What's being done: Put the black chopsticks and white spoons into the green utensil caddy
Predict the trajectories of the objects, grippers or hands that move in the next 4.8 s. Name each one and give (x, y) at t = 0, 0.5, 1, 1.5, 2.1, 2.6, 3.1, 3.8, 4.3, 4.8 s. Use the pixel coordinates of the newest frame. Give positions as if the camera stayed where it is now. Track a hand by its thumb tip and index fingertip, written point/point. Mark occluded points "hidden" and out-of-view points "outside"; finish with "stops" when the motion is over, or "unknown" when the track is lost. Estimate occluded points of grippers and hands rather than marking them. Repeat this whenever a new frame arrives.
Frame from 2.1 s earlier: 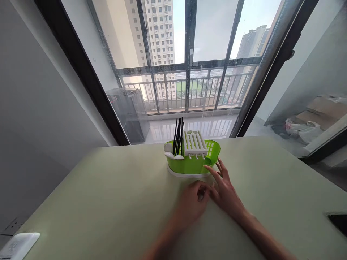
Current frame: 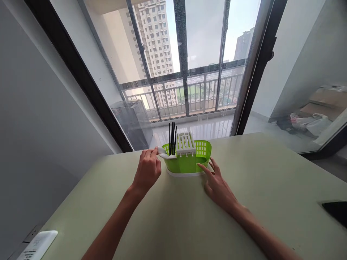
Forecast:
bunch of black chopsticks: (172, 141) (172, 141) (172, 141) (173, 141) (166, 138) (133, 141) (110, 200) (102, 235) stops
left hand: (156, 158)/(161, 147) (155, 159)/(156, 147) (167, 140)/(160, 132) (182, 132)/(177, 136) (167, 123)/(166, 127) (121, 134)/(121, 134) (115, 180)/(113, 181) (126, 201)/(117, 200) (148, 176)/(143, 154) (180, 163)/(176, 151)
right hand: (209, 182)/(199, 165) (210, 183)/(200, 165) (214, 176)/(214, 160) (217, 173)/(218, 165) (215, 173)/(215, 167) (216, 175)/(214, 170) (218, 177)/(218, 172) (220, 178)/(218, 174) (218, 177)/(216, 175) (216, 176)/(214, 172)

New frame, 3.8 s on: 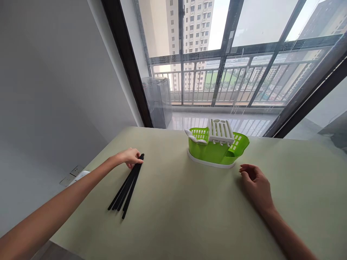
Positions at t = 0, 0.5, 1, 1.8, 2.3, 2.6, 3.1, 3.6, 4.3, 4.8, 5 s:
bunch of white spoons: (194, 138) (194, 138) (194, 138) (200, 136) (203, 138) (205, 139) (202, 130) (168, 119) (150, 174) (154, 182) (156, 184)
left hand: (145, 165)/(138, 162) (170, 149)/(168, 128) (207, 145)/(204, 133) (207, 141)/(203, 140) unknown
right hand: (243, 172)/(241, 169) (241, 171)/(239, 168) (239, 169)/(237, 165) (238, 168)/(235, 165) (238, 169)/(236, 165) stops

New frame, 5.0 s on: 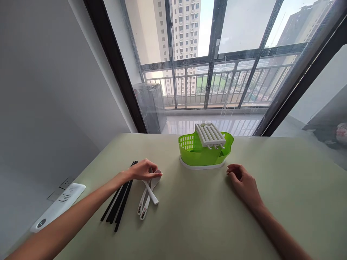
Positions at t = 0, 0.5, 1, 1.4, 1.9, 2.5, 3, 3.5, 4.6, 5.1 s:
green utensil caddy: (205, 149) (205, 149) (205, 149) (205, 149) (198, 145) (151, 141) (146, 140) stops
bunch of white spoons: (149, 193) (149, 183) stops
left hand: (162, 175)/(153, 178) (161, 170)/(159, 169) (155, 149)/(159, 154) (191, 132)/(191, 125) (218, 145)/(214, 137) (150, 135)/(153, 130) (190, 166)/(192, 154) (224, 182)/(228, 182) (223, 182)/(229, 184) (223, 182)/(230, 184)
right hand: (231, 173)/(229, 169) (231, 173)/(229, 169) (230, 173)/(228, 169) (230, 172)/(227, 169) (229, 171)/(227, 168) (229, 172)/(227, 169) (223, 175)/(219, 172) (207, 194)/(206, 196) stops

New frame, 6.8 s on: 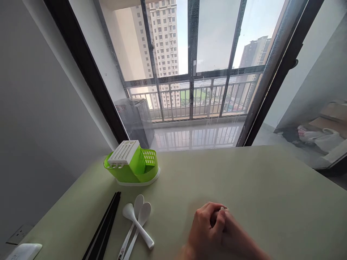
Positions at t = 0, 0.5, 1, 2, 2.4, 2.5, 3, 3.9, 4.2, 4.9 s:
bunch of black chopsticks: (105, 230) (105, 230) (105, 230) (83, 243) (163, 232) (181, 230) (200, 231) (202, 248) stops
bunch of white spoons: (137, 223) (137, 223) (137, 223) (137, 223) (137, 223) (137, 223) (137, 223) (137, 223) (140, 223) (130, 228)
left hand: (223, 211)/(230, 211) (224, 225)/(225, 212) outside/(130, 251) (78, 259)/(81, 256) (161, 251)/(161, 242) (179, 252)/(179, 238) (191, 256)/(193, 230) (142, 225)/(126, 217) (144, 222)/(128, 211) (130, 235)/(128, 245)

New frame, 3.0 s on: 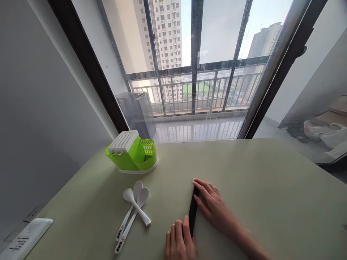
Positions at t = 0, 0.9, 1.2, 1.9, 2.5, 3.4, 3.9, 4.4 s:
bunch of black chopsticks: (192, 214) (191, 225) stops
bunch of white spoons: (134, 209) (134, 209) (138, 206) (129, 210) (186, 200) (217, 203) (221, 202) (229, 214)
left hand: (183, 235)/(186, 213) (140, 207)/(125, 200) (142, 205)/(127, 196) (128, 215)/(127, 224) (184, 206)/(187, 213) (212, 216)/(213, 213) unknown
right hand: (197, 197)/(191, 184) (204, 191)/(199, 182) (204, 192)/(200, 183) (204, 192)/(200, 183) (206, 192)/(205, 172) (215, 176)/(212, 172) (217, 174)/(212, 173) (212, 179)/(208, 175)

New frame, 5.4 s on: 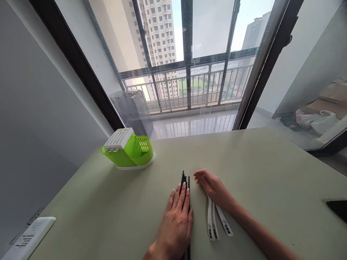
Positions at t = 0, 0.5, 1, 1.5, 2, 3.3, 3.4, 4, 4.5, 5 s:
green utensil caddy: (128, 150) (128, 150) (128, 150) (129, 150) (134, 151) (189, 151) stops
left hand: (192, 211)/(192, 189) (192, 218)/(191, 193) (172, 190)/(167, 168) (126, 146)/(121, 137) (131, 147)/(132, 142) (186, 147)/(189, 133) (173, 146)/(172, 133) (155, 167)/(157, 174) (155, 168)/(157, 174) (157, 169)/(159, 176)
right hand: (199, 176)/(194, 178) (198, 180)/(192, 185) (199, 182)/(194, 185) (198, 184)/(194, 184) (196, 182)/(194, 184) (198, 176)/(197, 179) stops

